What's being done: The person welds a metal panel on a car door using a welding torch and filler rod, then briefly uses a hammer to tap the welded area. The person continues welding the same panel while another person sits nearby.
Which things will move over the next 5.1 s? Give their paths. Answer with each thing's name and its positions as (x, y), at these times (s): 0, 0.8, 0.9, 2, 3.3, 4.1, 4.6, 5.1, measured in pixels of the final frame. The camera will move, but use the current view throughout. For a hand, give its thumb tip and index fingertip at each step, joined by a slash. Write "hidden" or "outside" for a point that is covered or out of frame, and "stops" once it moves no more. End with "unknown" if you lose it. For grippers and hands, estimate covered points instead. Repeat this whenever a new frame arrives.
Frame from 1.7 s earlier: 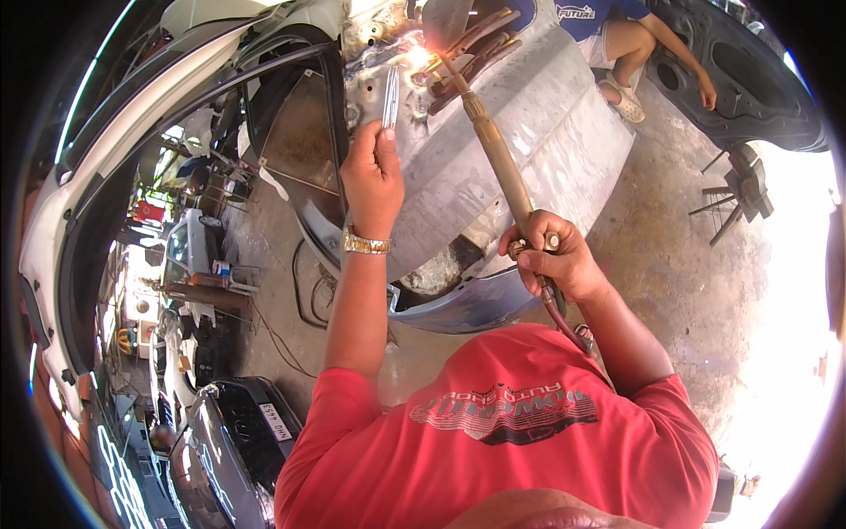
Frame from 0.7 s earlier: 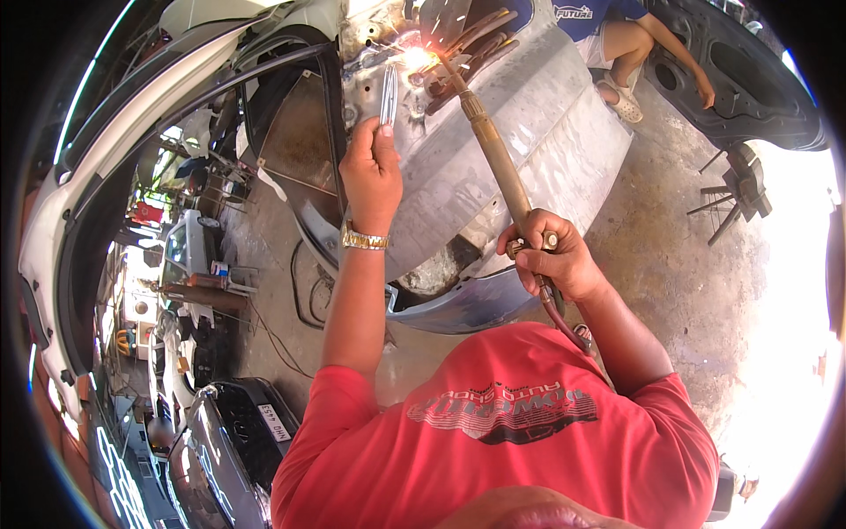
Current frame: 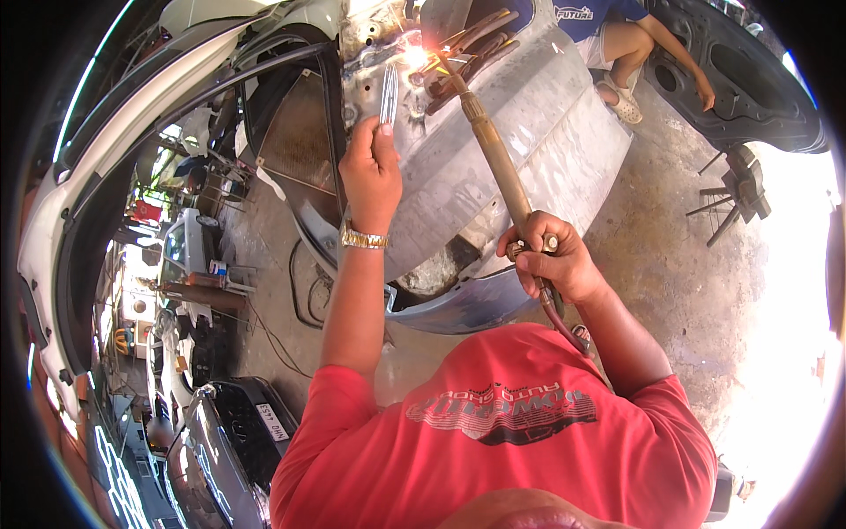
folded silver filler rod: (389, 98) (389, 97) (390, 97) (401, 102) (407, 103) (399, 97) (398, 97) (404, 103)
left hand: (387, 127)/(389, 125) (389, 128)/(390, 124) (390, 128)/(390, 125) (402, 133)/(396, 122) (405, 138)/(400, 128) (392, 122)/(389, 117) (393, 123)/(390, 115) (403, 138)/(398, 128)

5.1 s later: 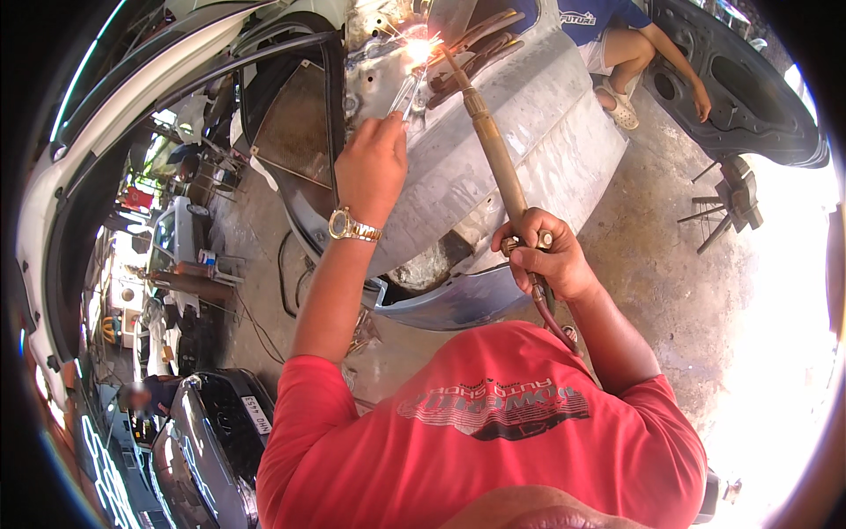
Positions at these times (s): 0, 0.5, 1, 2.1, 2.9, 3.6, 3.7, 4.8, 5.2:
left hand: (403, 130)/(399, 120) (401, 127)/(397, 113) (406, 132)/(401, 121) (402, 121)/(397, 110) (398, 112)/(392, 103) (397, 106)/(394, 101) (394, 106)/(393, 101) (395, 98)/(398, 99) (394, 98)/(399, 99)

